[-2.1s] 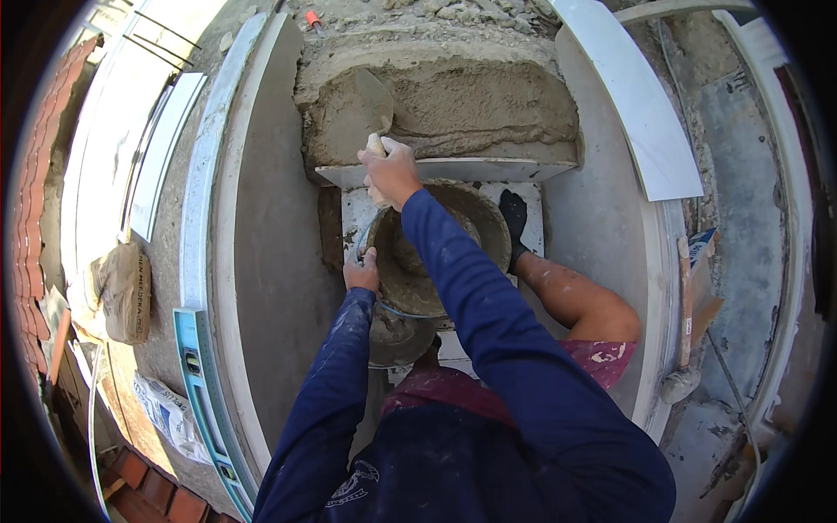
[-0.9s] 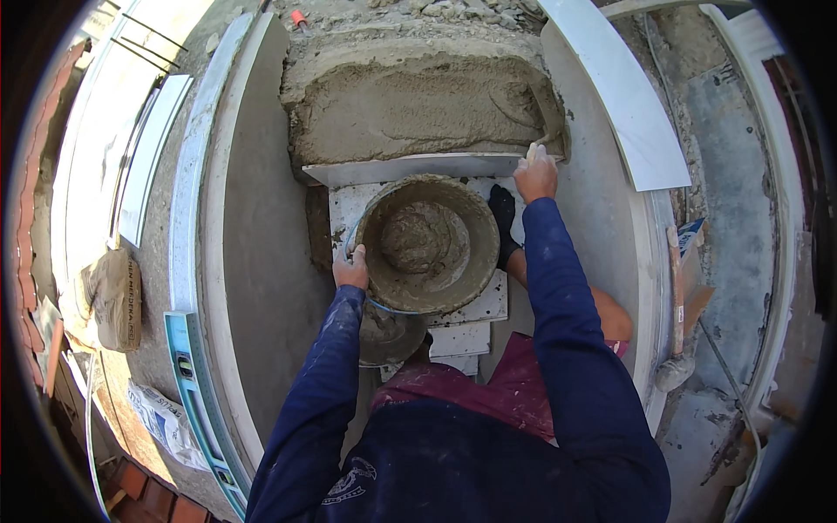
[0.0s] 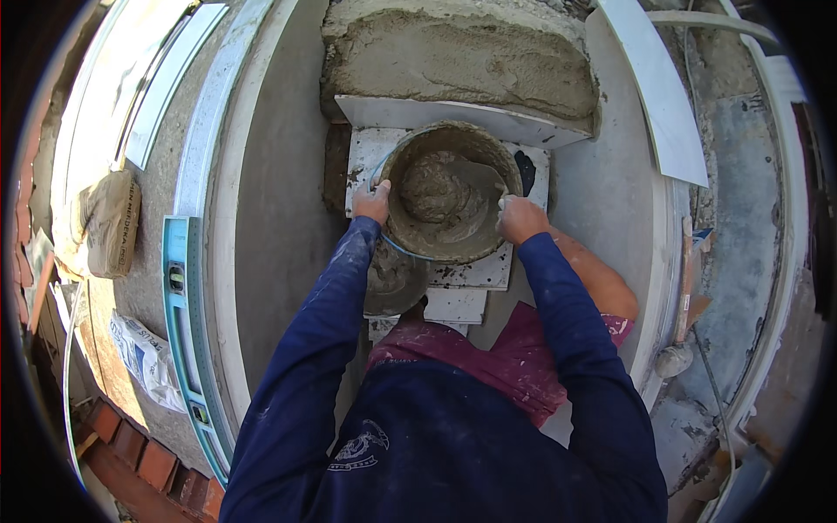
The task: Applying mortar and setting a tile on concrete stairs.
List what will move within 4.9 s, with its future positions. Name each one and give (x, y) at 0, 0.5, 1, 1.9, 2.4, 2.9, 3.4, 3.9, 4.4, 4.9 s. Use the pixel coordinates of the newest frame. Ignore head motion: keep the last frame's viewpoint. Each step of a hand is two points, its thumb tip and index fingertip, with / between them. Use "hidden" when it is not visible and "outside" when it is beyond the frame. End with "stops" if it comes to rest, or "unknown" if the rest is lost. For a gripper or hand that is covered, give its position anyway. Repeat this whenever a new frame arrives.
pointed trowel with wooden handle: (487, 187) (457, 222) (547, 122) (549, 96) (496, 82) (485, 180) (464, 217) (552, 106) (574, 97) (565, 93)
right hand: (503, 214)/(507, 212) (483, 246)/(484, 255) (548, 150)/(533, 153) (549, 132)/(555, 129) (476, 122)/(483, 124) (512, 205)/(517, 206) (489, 237)/(489, 242) (555, 142)/(556, 140) (569, 122)/(570, 130) (540, 126)/(551, 120)

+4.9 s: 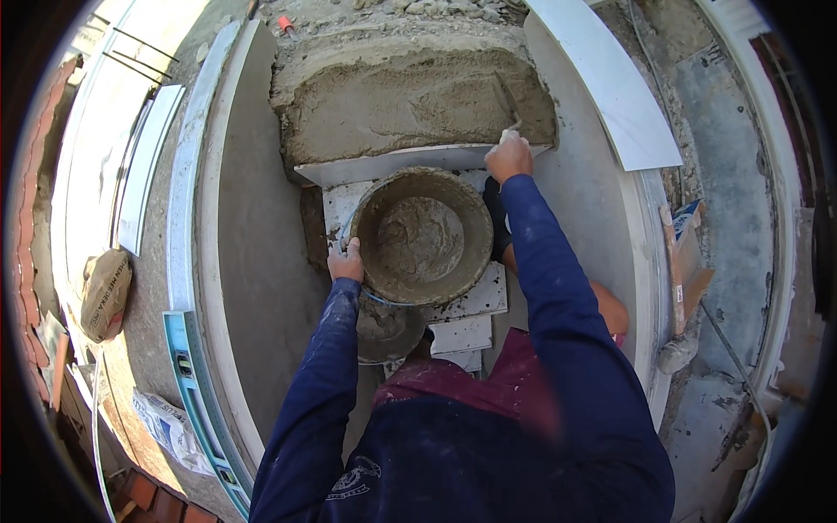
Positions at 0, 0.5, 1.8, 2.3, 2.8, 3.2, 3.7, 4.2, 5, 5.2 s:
pointed trowel with wooden handle: (510, 110) (537, 113) (314, 137) (326, 127) (413, 111) (538, 98) (476, 100) (534, 87) (533, 88) (515, 82)
right hand: (493, 151)/(503, 141) (502, 141)/(510, 136) (332, 179)/(340, 157) (334, 155)/(339, 156) (432, 127)/(430, 133) (536, 118)/(531, 122) (473, 136)/(478, 134) (525, 116)/(525, 123) (524, 121)/(531, 123) (504, 119)/(513, 117)

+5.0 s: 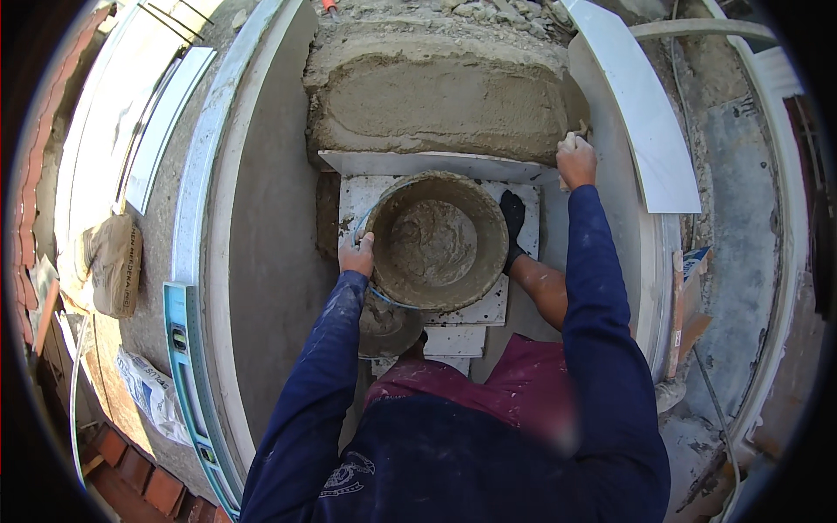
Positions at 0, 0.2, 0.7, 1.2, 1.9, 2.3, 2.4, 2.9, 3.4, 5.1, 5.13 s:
pointed trowel with wooden handle: (575, 114) (559, 105) (455, 105) (431, 92) (361, 111) (360, 116) (373, 118) (497, 130) (565, 139) (521, 124) (513, 122)
right hand: (561, 145)/(567, 147) (542, 139)/(551, 139) (457, 143)/(467, 132) (416, 129)/(423, 123) (358, 154)/(369, 140) (349, 163)/(359, 151) (366, 162)/(376, 153) (480, 163)/(488, 166) (549, 161)/(549, 169) (501, 159)/(510, 153) (497, 160)/(506, 154)

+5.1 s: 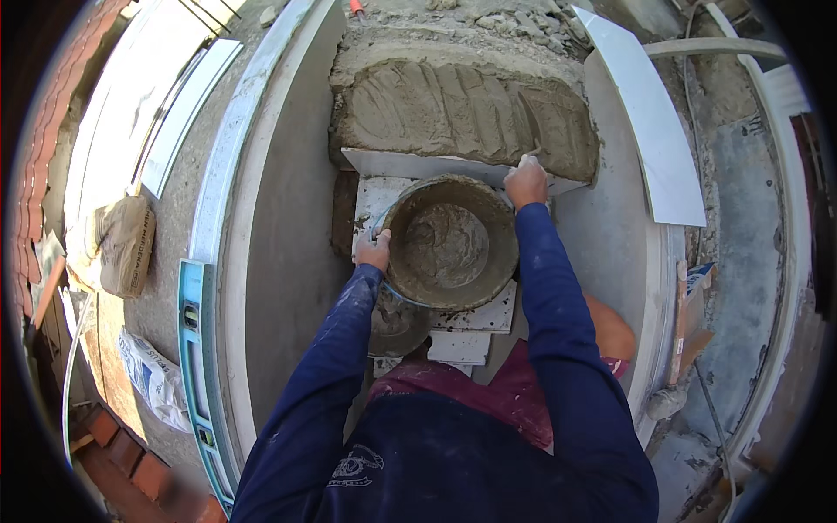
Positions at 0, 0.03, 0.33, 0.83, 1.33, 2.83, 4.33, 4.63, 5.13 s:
pointed trowel with wooden handle: (531, 133) (524, 131) (472, 120) (454, 108) (470, 108) (455, 259) (475, 277) stops
large white rectangular tile with tan back: (654, 115) (654, 115) (654, 115) (654, 115) (654, 115) (654, 115) (640, 123) (629, 117) (663, 91)
large mortar bucket with blue handle: (449, 243) (449, 243) (441, 245) (436, 246) (441, 243) (438, 228) stops
left hand: (384, 233)/(380, 234) (388, 232)/(384, 233) (386, 232)/(382, 232) (385, 235)/(380, 235) (385, 235)/(381, 234) (392, 373)/(406, 371) (602, 120)/(600, 125) (596, 103)/(594, 103) (581, 29)/(583, 38)
right hand: (511, 166)/(519, 161) (507, 167)/(515, 161) (465, 158)/(473, 152) (455, 150)/(463, 145) (486, 128)/(487, 133) (466, 268)/(484, 263) (685, 165)/(686, 176) (677, 154)/(680, 175) (744, 131)/(744, 161)

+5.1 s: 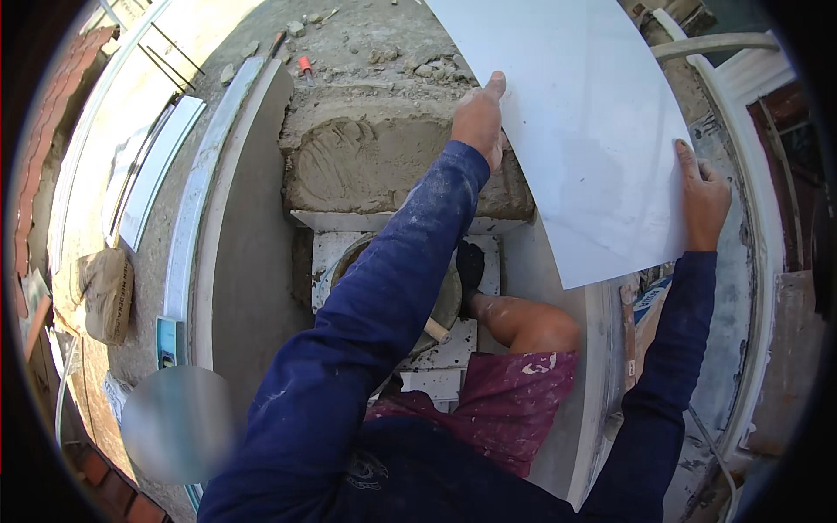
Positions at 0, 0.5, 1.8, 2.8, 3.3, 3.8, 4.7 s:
pointed trowel with wooden handle: (425, 322) (425, 322) hidden hidden (428, 427) (430, 424) (469, 378)
large white rectangular tile with tan back: (586, 124) (432, 163) (428, 286) (414, 278) (402, 288) (406, 288) (408, 283)
left hand: (495, 78)/(504, 85) (267, 151)/(280, 134) (403, 362)/(429, 338) (422, 321)/(443, 305) (414, 343)/(437, 322) (423, 346)/(438, 319) (421, 347)/(434, 318)
right hand: (679, 146)/(684, 176) (519, 275)/(516, 267) (425, 273)/(419, 255) (433, 324)/(441, 311) (484, 450)/(493, 444) (478, 446)/(489, 438) (503, 464)/(499, 434)

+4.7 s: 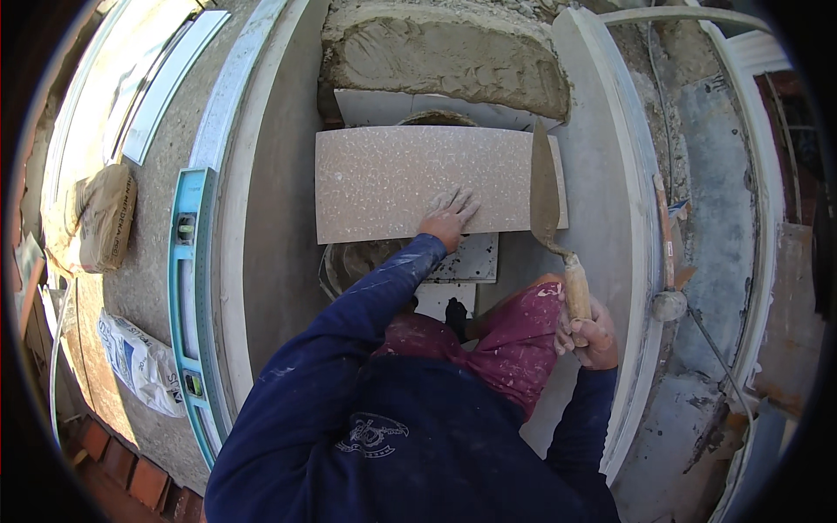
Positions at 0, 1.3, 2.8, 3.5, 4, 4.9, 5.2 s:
pointed trowel with wooden handle: (549, 216) (383, 266) (491, 198) (509, 196) (478, 202) (415, 208) (404, 204)
left hand: (461, 235)/(476, 202) (341, 286)/(337, 302) (305, 240)/(319, 234) (320, 226)/(325, 220) stops
right hand: (581, 324)/(566, 299) (396, 276)/(396, 274) (524, 238)/(522, 213) (540, 248)/(537, 220) (507, 229)/(504, 222) (442, 242)/(442, 219) (439, 225)/(435, 205)

